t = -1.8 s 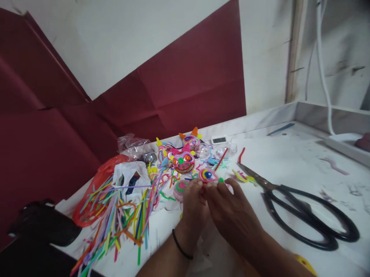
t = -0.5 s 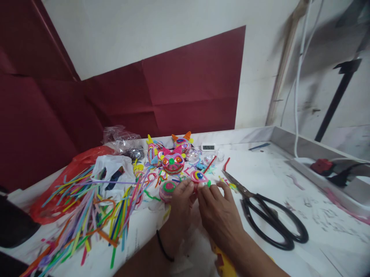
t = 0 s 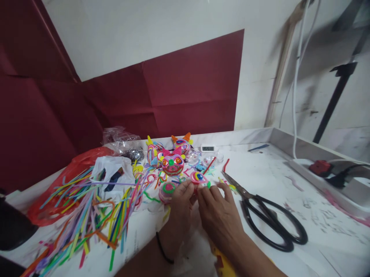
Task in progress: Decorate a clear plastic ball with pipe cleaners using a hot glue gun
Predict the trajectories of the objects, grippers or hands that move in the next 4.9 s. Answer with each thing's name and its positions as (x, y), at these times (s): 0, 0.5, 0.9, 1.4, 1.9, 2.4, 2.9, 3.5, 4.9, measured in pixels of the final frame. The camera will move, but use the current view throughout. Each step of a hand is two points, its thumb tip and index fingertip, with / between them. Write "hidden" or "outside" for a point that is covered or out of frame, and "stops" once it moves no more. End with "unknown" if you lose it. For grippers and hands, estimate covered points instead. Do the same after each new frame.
clear plastic ball decorated with eyes and green nose: (202, 181) (203, 181) (203, 182) (203, 182) (202, 182) (200, 182) (192, 177) (195, 168) (223, 154)
bent red pipe cleaner: hidden hidden hidden hidden hidden hidden (191, 183) (194, 177) (222, 161)
left hand: (196, 185)/(195, 190) (197, 189)/(194, 187) (195, 187)/(193, 185) (197, 186)/(196, 187) (198, 187)/(196, 190) (197, 196)/(192, 189) (181, 178)/(183, 177) (181, 174)/(185, 173) (207, 161)/(209, 165)
right hand: (203, 199)/(196, 192) (202, 198)/(195, 194) (202, 199)/(195, 194) (202, 198)/(196, 192) (202, 199)/(196, 194) (201, 199)/(193, 193) (213, 181)/(210, 173) (207, 184)/(207, 177) (230, 167)/(234, 167)

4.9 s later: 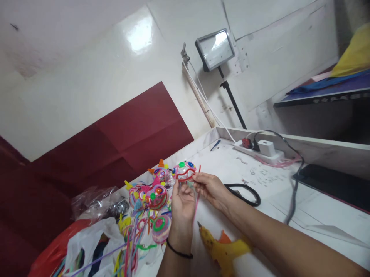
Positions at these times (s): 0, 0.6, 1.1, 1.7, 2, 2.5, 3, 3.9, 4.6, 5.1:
right hand: (192, 178)/(194, 176) (190, 179)/(193, 176) (188, 181)/(193, 181) (188, 181)/(192, 183) (188, 181)/(191, 182) (191, 174)/(192, 179) (192, 174)/(192, 179) (192, 175)/(191, 181) (190, 180)/(191, 183) (188, 187)/(186, 186)

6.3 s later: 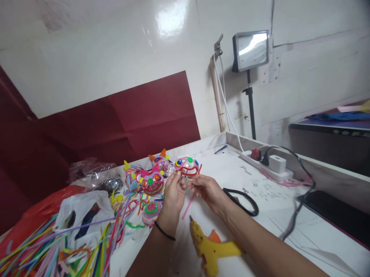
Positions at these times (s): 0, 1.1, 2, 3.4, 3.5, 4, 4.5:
bent red pipe cleaner: (189, 171) (185, 177) (190, 178) (191, 178) stops
left hand: (182, 172)/(179, 175) (184, 172)/(182, 174) (192, 177)/(191, 176) stops
right hand: (192, 183)/(191, 182) (194, 178)/(193, 178) (194, 173)/(193, 166) stops

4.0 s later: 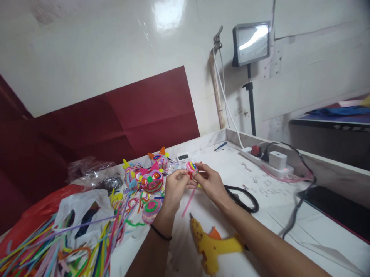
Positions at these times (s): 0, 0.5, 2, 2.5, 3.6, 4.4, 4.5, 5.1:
clear plastic ball decorated with eyes and green nose: (191, 168) (191, 169) (195, 182) (197, 185) (196, 176) (196, 179) stops
bent red pipe cleaner: (190, 175) (192, 177) (189, 189) (190, 192) (186, 174) (190, 176) (190, 176) (192, 179)
left hand: (192, 175)/(189, 173) (194, 174)/(189, 172) (189, 181)/(188, 181) (191, 183)/(192, 181) (194, 178)/(189, 176) (192, 178)/(188, 178) (192, 179)/(189, 178) (190, 177)/(191, 179)
right hand: (193, 173)/(192, 166) (193, 172)/(192, 166) (201, 190)/(190, 168) (202, 196)/(191, 177) (196, 187)/(192, 164) (195, 178)/(195, 182) (197, 179)/(195, 182) (198, 181)/(198, 184)

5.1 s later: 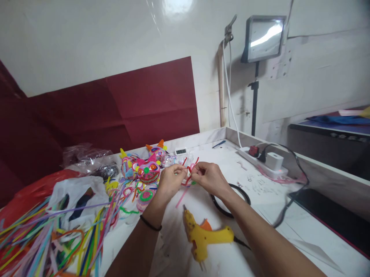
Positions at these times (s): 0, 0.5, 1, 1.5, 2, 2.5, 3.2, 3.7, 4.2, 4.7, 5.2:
clear plastic ball decorated with eyes and green nose: (193, 174) (191, 174) (190, 174) (192, 176) (191, 179) (191, 181) (190, 174) (180, 182) stops
bent red pipe cleaner: (189, 172) (188, 172) (188, 173) (190, 175) (189, 178) (189, 179) (186, 175) (183, 176) (179, 177) (174, 185) (175, 190)
yellow hot glue gun: (202, 235) (202, 235) (202, 235) (202, 235) (202, 235) (202, 235) (202, 235) (204, 235) (199, 238) (215, 213) (216, 206)
right hand: (195, 175)/(194, 178) (193, 174)/(195, 179) (193, 175)/(194, 180) (196, 172)/(188, 167) (194, 174)/(186, 173) (194, 175)/(187, 175) (194, 168)/(188, 164) (220, 242)/(208, 231) (220, 247)/(208, 236) (226, 242)/(212, 224) (226, 231)/(212, 218)

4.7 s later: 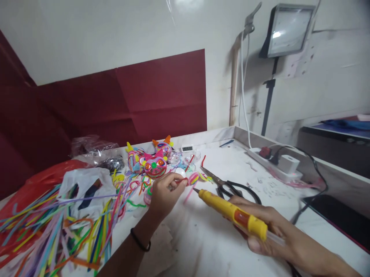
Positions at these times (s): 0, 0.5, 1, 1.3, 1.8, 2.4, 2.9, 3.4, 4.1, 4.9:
bent red pipe cleaner: (185, 182) (186, 186) (188, 188) (188, 187) (190, 188) stops
yellow hot glue gun: (232, 213) (232, 206) (231, 206) (230, 205) (229, 204) (227, 204) (226, 205) (224, 205) (223, 208) (222, 211)
left hand: (184, 181)/(184, 183) (185, 185)/(185, 187) (187, 187)/(187, 189) (188, 188)/(188, 190) (188, 188)/(188, 189) (187, 189)/(188, 190) stops
right hand: (246, 243)/(229, 224) (245, 232)/(225, 217) (242, 231)/(224, 214) (242, 231)/(226, 220) (241, 231)/(226, 222) (240, 229)/(228, 222) (237, 228)/(231, 224) (237, 227)/(231, 226) (234, 230)/(234, 231) (232, 232)/(227, 228)

